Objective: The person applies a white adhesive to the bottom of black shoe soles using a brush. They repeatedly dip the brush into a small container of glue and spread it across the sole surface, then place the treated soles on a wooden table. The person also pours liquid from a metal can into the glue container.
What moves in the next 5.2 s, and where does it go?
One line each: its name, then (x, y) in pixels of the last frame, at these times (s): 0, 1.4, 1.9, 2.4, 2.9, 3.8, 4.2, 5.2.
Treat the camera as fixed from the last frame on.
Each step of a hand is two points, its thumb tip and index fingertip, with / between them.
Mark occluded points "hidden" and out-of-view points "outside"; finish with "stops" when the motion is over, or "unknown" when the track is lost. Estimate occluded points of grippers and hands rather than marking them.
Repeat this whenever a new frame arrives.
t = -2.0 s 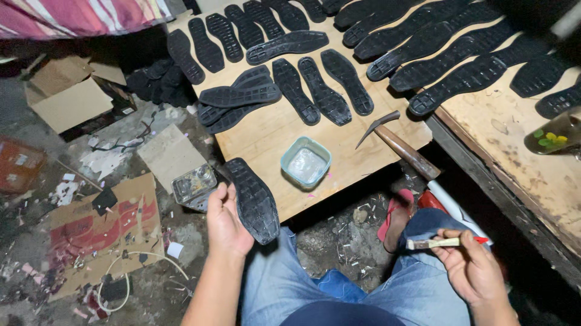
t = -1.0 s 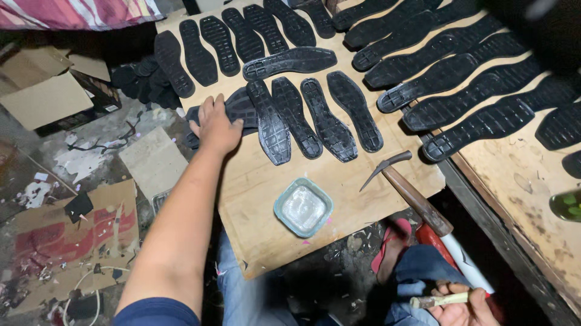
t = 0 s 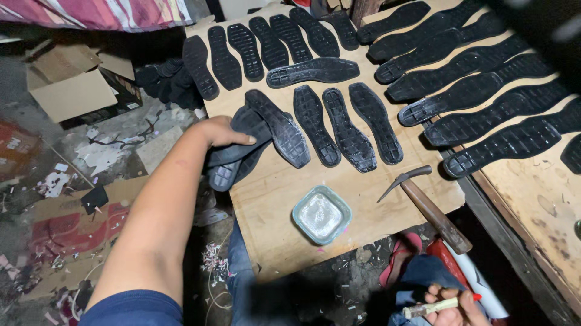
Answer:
stack of black shoe soles: (239, 148) (262, 232) (267, 243) (263, 234) stops
small brush with red-tipped handle: (439, 305) (417, 302) (421, 304) (431, 303) (426, 304) (390, 228) stops
left hand: (266, 147)/(245, 132) (256, 271)/(248, 246) (249, 224)/(226, 209) (283, 97)/(252, 85) (286, 124)/(257, 112) outside outside outside
right hand: (469, 277)/(441, 277) (451, 310)/(426, 313) (455, 304)/(431, 308) (458, 275)/(431, 276) (459, 276)/(426, 277) (463, 294)/(451, 277) outside outside

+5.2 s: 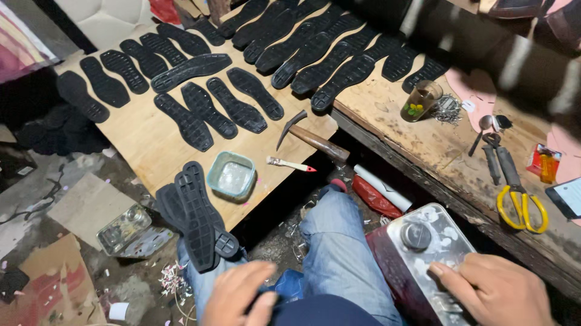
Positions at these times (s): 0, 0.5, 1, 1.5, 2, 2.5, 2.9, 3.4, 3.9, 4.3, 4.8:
red and silver metal can: (431, 263) (405, 278) (388, 252) (322, 239) (286, 214) (183, 147) (190, 140) (202, 145) (277, 145) (287, 190) (312, 212)
small metal screw cap: (416, 236) (354, 293) (312, 251) (272, 232) (163, 213) (166, 230) (162, 206) (175, 160) (195, 165) hidden hidden
left hand: (268, 297)/(266, 272) (347, 319)/(364, 270) (305, 272)/(308, 239) (259, 243)/(253, 220) (131, 224)/(147, 206) (136, 233)/(145, 222) (132, 211)/(132, 197) (124, 171)/(116, 151) (156, 173)/(155, 153) (157, 171)/(160, 153) (192, 190)/(203, 184)
right hand: (433, 274)/(449, 278) (414, 310)/(438, 310) (459, 251)/(426, 229) (358, 250)/(380, 202) (317, 253)/(317, 169) (228, 177)/(170, 105) (225, 167)/(189, 92) (218, 176)/(212, 115) (295, 183)/(289, 158) (300, 221)/(309, 166) (329, 256)/(359, 183)

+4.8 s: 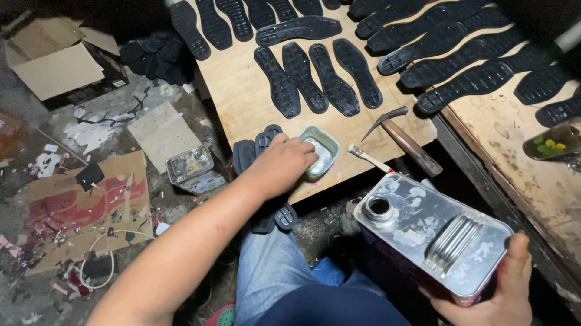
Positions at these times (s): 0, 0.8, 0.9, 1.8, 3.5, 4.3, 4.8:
red and silver metal can: (434, 237) (442, 247) (440, 245) (473, 256) (497, 299) hidden hidden
small metal screw cap: hidden (335, 160) (354, 185) (396, 228) (488, 299) hidden hidden
left hand: (306, 166)/(315, 163) (343, 176)/(352, 151) (356, 201)/(368, 176) (425, 240)/(448, 220) unknown
right hand: (432, 288)/(530, 235) (436, 297)/(547, 248) (434, 297)/(543, 246) (492, 288)/(500, 244) (493, 288)/(525, 279) outside (376, 271)/(354, 278)

